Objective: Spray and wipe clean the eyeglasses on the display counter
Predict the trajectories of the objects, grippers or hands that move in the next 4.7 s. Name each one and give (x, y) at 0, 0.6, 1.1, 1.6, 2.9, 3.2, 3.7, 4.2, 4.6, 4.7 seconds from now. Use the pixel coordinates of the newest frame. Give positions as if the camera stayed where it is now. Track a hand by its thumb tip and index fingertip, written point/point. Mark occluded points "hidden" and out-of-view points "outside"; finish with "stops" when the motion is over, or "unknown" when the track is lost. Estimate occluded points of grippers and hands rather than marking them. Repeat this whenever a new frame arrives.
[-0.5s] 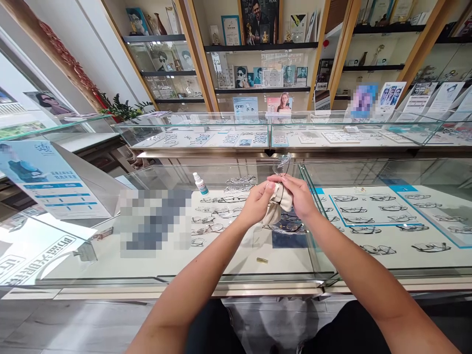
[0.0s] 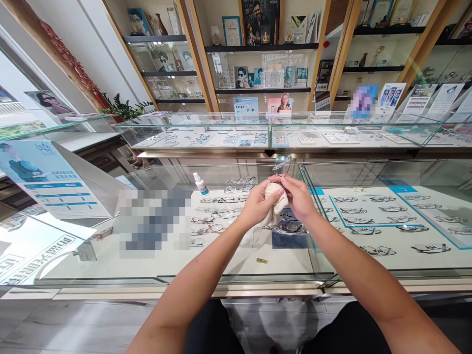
black thin-framed eyeglasses: (280, 173) (285, 169) (291, 167) (288, 165) (274, 182) (277, 164) (271, 113) (273, 115) (277, 114) (277, 115)
cream cleaning cloth: (275, 200) (273, 199) (252, 197) (255, 215) (251, 221) stops
left hand: (286, 190)/(284, 186) (276, 180)/(277, 188) (255, 173)/(248, 187) (266, 190)/(265, 194) (274, 186)/(265, 168) (270, 170)/(253, 148) (265, 129)/(220, 85) (265, 132)/(226, 87) (267, 134)/(222, 89) (267, 133)/(223, 91)
right hand: (280, 178)/(271, 181) (285, 172)/(278, 174) (297, 166)/(291, 173) (294, 167)/(290, 178) (284, 179)/(283, 187) (296, 175)/(299, 161) (291, 132)/(319, 92) (295, 135)/(316, 98) (302, 135)/(319, 94) (302, 135)/(319, 93)

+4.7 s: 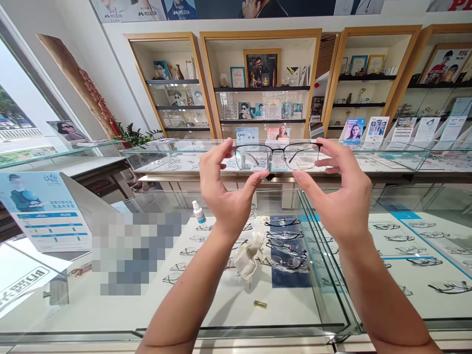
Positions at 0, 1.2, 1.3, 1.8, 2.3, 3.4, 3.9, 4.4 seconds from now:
left hand: (268, 172)/(231, 139) (267, 170)/(237, 142) (268, 170)/(237, 142) (270, 171)/(236, 143) (271, 174)/(237, 145) (267, 167)/(238, 138) stops

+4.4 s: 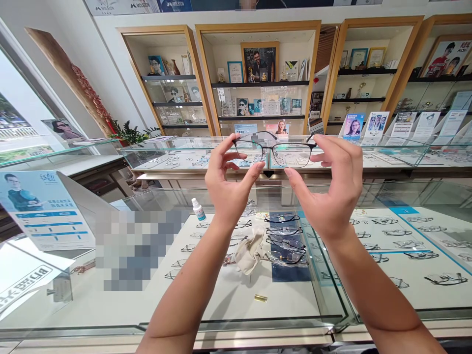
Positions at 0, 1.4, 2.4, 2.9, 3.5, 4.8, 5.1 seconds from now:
left hand: (263, 162)/(237, 133) (267, 166)/(235, 140) (255, 160)/(226, 133) (257, 163)/(225, 138) (264, 169)/(229, 145) (269, 169)/(245, 140) (278, 174)/(260, 145)
right hand: (292, 170)/(308, 130) (290, 168)/(300, 142) (297, 166)/(298, 141) (311, 160)/(301, 140) (312, 150)/(301, 140) (318, 155)/(307, 151) (305, 160)/(298, 159)

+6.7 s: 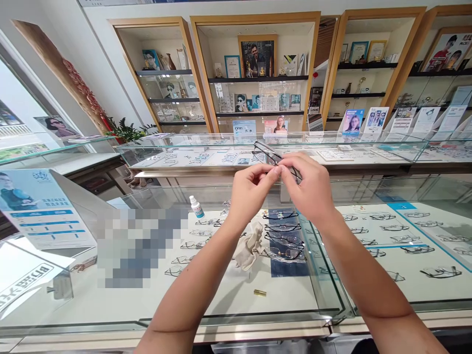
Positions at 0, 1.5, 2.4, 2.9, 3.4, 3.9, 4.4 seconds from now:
black thin-framed eyeglasses: (277, 161) (285, 205) (284, 217) stops
cream cleaning cloth: (249, 246) (249, 246) (246, 237) (149, 274) (158, 278) stops
left hand: (287, 169)/(282, 176) (284, 202)/(279, 198) (238, 223)/(238, 227) (125, 222)/(113, 233) (162, 255)/(157, 261) (209, 256)/(212, 252) (225, 254)/(224, 257)
right hand: (282, 167)/(275, 171) (300, 170)/(314, 194) (346, 248)/(346, 265) stops

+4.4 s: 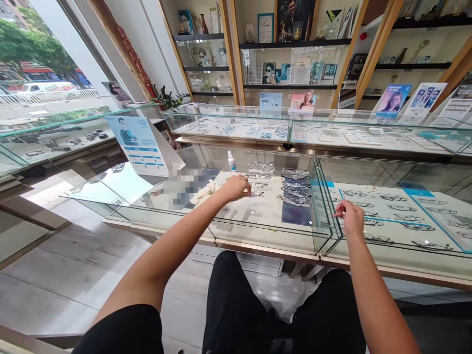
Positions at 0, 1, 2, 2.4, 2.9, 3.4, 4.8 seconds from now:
eyeglasses with clear temple sleeves: hidden (286, 155) (289, 162) (288, 163) (289, 162) (290, 162) (293, 164)
left hand: (248, 193)/(247, 195) (287, 156)/(284, 162) (290, 160)/(286, 166) (290, 159)/(286, 166) (290, 160)/(286, 165) (290, 161)/(286, 166) (293, 165)/(289, 170)
right hand: (340, 199)/(337, 209) (297, 164)/(302, 175) (298, 163)/(298, 174) (293, 168)/(295, 171) (292, 168)/(294, 168) (295, 169)/(296, 171) (294, 166)/(297, 165)

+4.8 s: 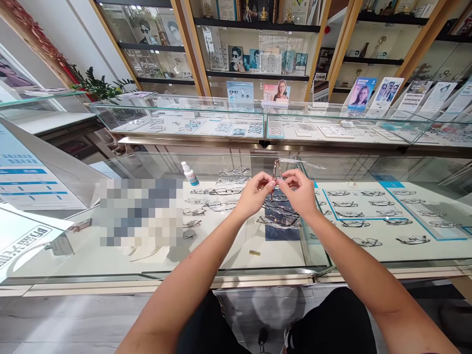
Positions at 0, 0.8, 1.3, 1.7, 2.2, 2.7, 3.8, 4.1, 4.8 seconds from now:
eyeglasses with clear temple sleeves: (277, 178) (261, 173) (275, 177) (280, 177) (277, 179) (276, 179) stops
left hand: (279, 181)/(272, 186) (263, 168)/(258, 174) (276, 181)/(271, 183) (278, 181)/(278, 182) (273, 182)/(269, 182) (274, 185)/(270, 184) (276, 195)/(271, 192) stops
right hand: (279, 181)/(283, 178) (287, 177)/(298, 173) (268, 190)/(267, 187) (275, 181)/(273, 188) (274, 189)/(268, 197) (273, 190)/(268, 198) (273, 192)/(274, 204) stops

